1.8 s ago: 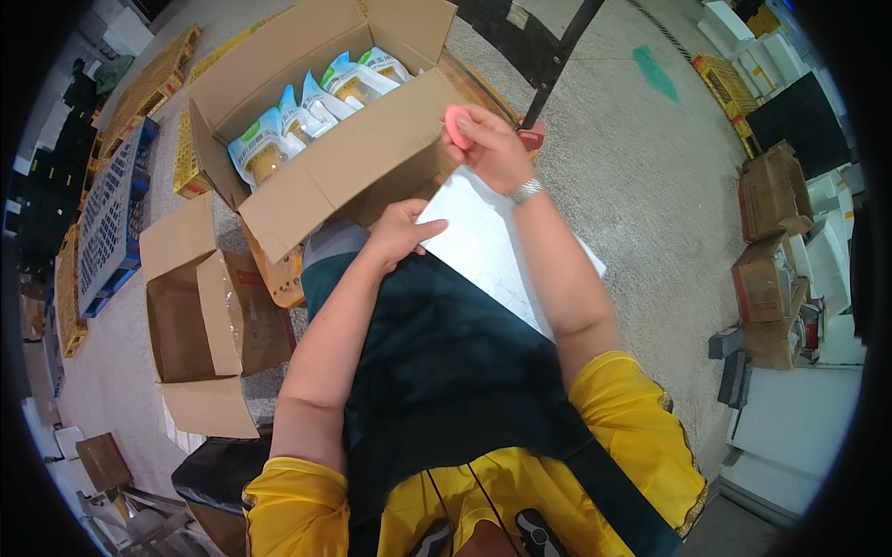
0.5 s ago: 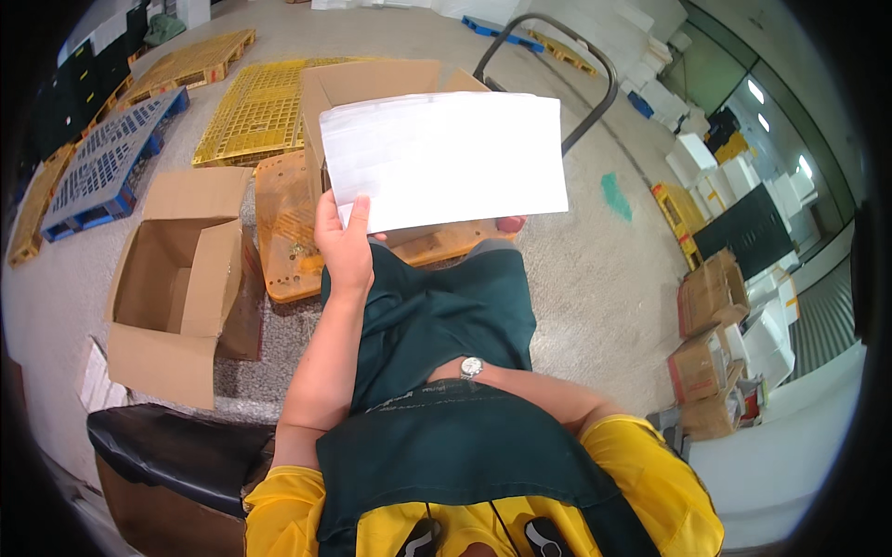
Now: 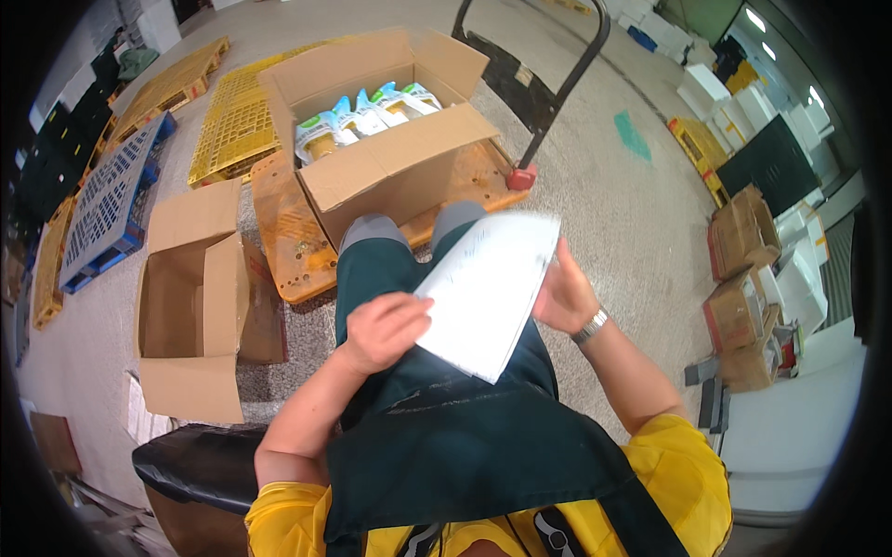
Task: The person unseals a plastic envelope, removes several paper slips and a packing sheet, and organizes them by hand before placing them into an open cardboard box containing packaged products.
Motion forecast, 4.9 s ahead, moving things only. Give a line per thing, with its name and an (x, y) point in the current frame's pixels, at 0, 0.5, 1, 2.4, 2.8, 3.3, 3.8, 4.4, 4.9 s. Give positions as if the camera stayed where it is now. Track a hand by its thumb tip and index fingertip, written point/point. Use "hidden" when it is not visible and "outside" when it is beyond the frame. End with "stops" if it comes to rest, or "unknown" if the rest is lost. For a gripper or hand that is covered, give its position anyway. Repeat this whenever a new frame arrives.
label sheet with blue handwriting: (488, 292) (465, 278) (473, 247) (439, 255) (448, 257) (456, 293) stops
narrow label sheet marked 200g: hidden hidden hidden (460, 249) (496, 244) (480, 219) (491, 206) (438, 203) (432, 201)
left hand: (410, 317)/(420, 310) (381, 274)/(385, 268) (479, 289)/(465, 232) (399, 229)/(402, 222) (399, 239)/(402, 230) (449, 203)/(461, 209) (432, 231)/(433, 211) (361, 167)/(377, 158) (385, 129)/(401, 123)
right hand: (541, 253)/(502, 262) (497, 267)/(491, 260) (490, 243)/(476, 237) (497, 268)/(486, 247) (519, 253)/(522, 239) (516, 246)/(520, 243) (559, 193)/(550, 182) (506, 270)/(509, 268) (485, 279)/(468, 281)

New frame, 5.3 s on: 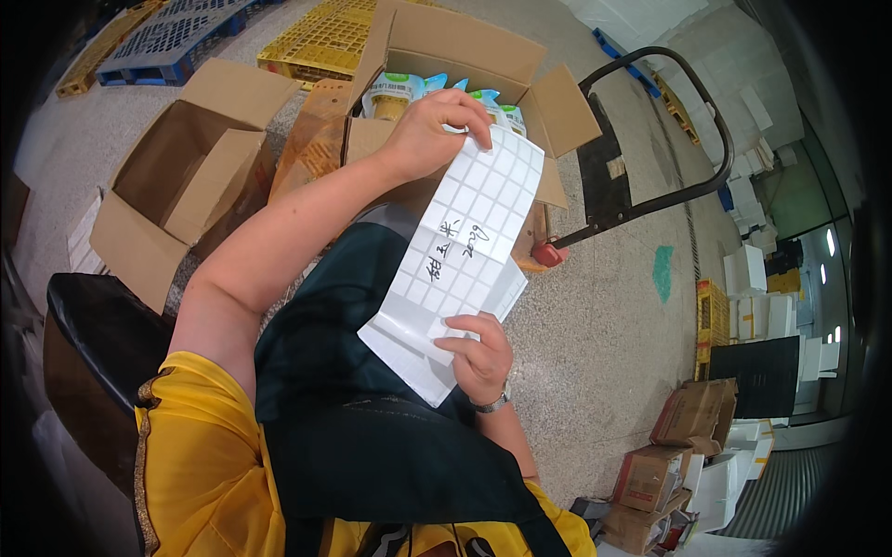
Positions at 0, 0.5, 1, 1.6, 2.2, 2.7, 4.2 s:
label sheet with blue handwriting: (410, 359) (410, 359) (410, 359) (436, 294) (410, 275) (394, 274) (339, 261)
narrow label sheet marked 200g: (463, 242) (480, 254) (523, 210) (238, 174) hidden hidden hidden
left hand: (462, 138)/(482, 145) (467, 186)/(483, 182) (498, 200)/(509, 204) (202, 202)/(201, 174) unknown
right hand: (461, 347)/(444, 339) (490, 328)/(472, 319) (542, 271)/(530, 248) (471, 245)/(479, 238) (445, 228)/(445, 213) (465, 198)/(460, 181) (421, 233)/(395, 234)

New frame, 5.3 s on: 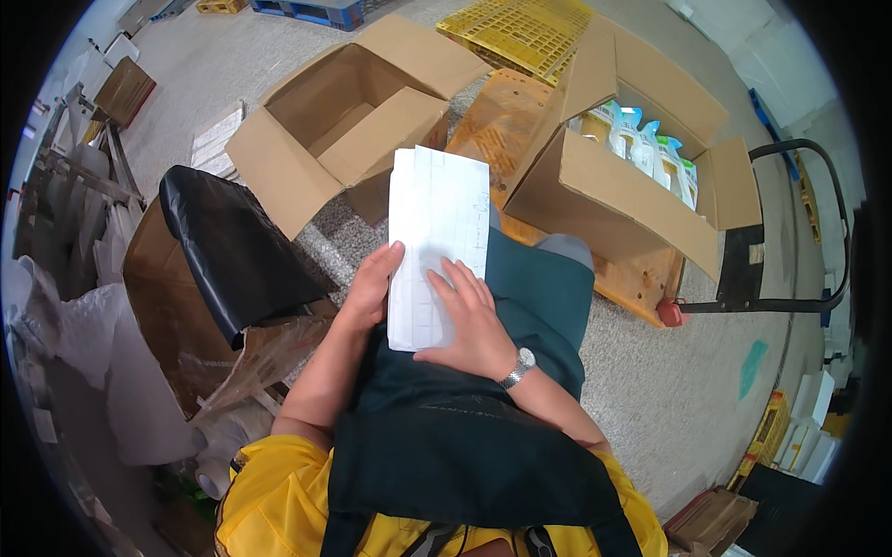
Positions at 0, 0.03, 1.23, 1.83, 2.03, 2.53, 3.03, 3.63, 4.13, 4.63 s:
label sheet with blue handwriting: (439, 248) (439, 248) (421, 278) (413, 278) (462, 277) (492, 280) (499, 288) (475, 279) (484, 268) (586, 180)
large label sheet with black handwriting: hidden hidden (338, 232) (306, 222) (379, 221) (377, 216) (331, 212) (341, 225) (316, 228) (326, 219)
left hand: (400, 244)/(418, 244) (401, 245)/(418, 244) (343, 255)/(375, 241) (351, 252)/(385, 236) (337, 227)/(359, 210) (342, 228)/(347, 189) (315, 202)/(324, 202) (355, 238)/(352, 243) (330, 231)/(328, 239) (310, 240)/(323, 244)
right hand: (422, 352)/(431, 274) (424, 353)/(435, 273) (465, 358)/(458, 327) (466, 357)/(461, 322) (496, 340)/(493, 309) (542, 339)/(547, 304) (558, 352)/(580, 302) (418, 381)/(418, 338) (524, 277)/(512, 259) (634, 204)/(622, 186)

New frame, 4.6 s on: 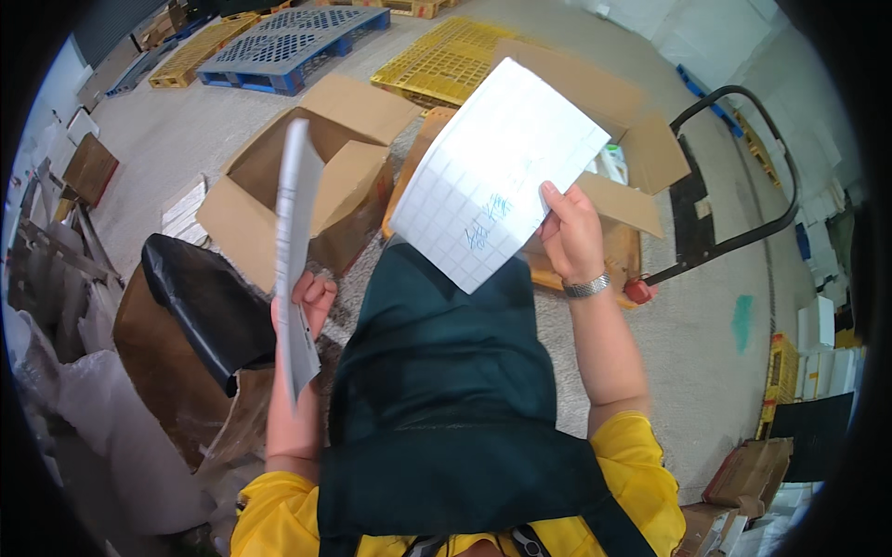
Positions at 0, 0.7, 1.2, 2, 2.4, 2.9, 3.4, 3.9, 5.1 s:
label sheet with blue handwriting: (499, 174) (470, 243) (425, 254) (407, 224) (399, 219) (411, 309) (432, 315) (430, 380) (430, 380)
large label sheet with black handwriting: (295, 258) (384, 327) (356, 360) (356, 360) (300, 257) (264, 237) (284, 233) (328, 238) (369, 219)
left hand: (285, 275)/(296, 277) (358, 228)/(396, 259) (381, 257)/(389, 265) (302, 242)/(316, 239) (284, 247)/(287, 227) (254, 241)/(248, 207) (267, 227)/(251, 181) (290, 250)/(252, 177) (345, 225)/(351, 208)
right hand: (549, 184)/(536, 174) (524, 247)/(498, 238) (475, 282)/(469, 256) (510, 238)/(499, 214) (479, 285)/(455, 267) (463, 366)/(450, 360) (487, 382)/(466, 357) (425, 332)/(406, 267) (433, 267)/(462, 198)

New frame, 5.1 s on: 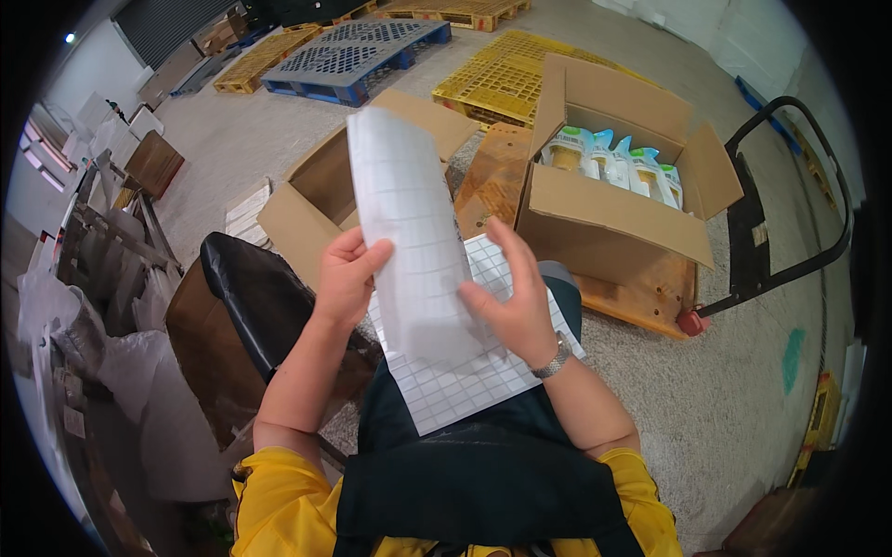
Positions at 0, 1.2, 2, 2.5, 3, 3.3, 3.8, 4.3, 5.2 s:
large label sheet with black handwriting: (414, 237) (495, 255) (558, 278) (503, 291) (502, 281) (509, 273) (528, 266) (450, 279) (485, 312)
folded label sheet marked 150g: hidden (392, 248) (434, 301) (427, 340) (437, 360) stops
left hand: (385, 243)/(393, 227) (332, 215)/(380, 202) (399, 267)/(410, 274) (432, 300)/(431, 288) (434, 294)/(441, 271) (486, 297)/(461, 303) (432, 303)/(455, 291) (203, 223)/(185, 197) unknown
right hand: (466, 290)/(501, 223) (545, 250)/(523, 231) (607, 251)/(584, 237) (550, 294)/(572, 266) (486, 339)/(498, 302) (491, 344)/(496, 313) (571, 288)/(547, 266) (482, 259)/(472, 222) (537, 291)/(533, 264)

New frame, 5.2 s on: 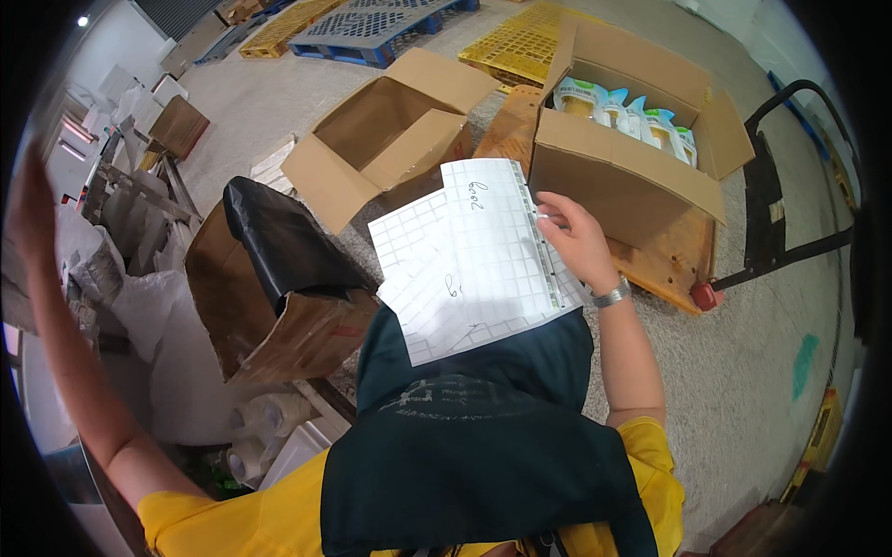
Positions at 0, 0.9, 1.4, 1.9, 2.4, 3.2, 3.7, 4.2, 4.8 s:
narrow label sheet marked 200g: hidden (576, 243) (587, 243) (588, 252) (588, 256) (588, 255) (590, 264) (580, 269) (571, 257)
large label sheet with black handwriting: (498, 244) (503, 211) (502, 228) (503, 229) (502, 230) (505, 219) (503, 221) (500, 220) (497, 214)
right hand: (548, 223)/(547, 200) (600, 248)/(612, 221) (610, 247)/(619, 224) (610, 248)/(614, 228) (611, 252)/(613, 233) (611, 248)/(610, 231) (615, 254)/(612, 237) (602, 255)/(597, 239) (593, 246)/(588, 231)

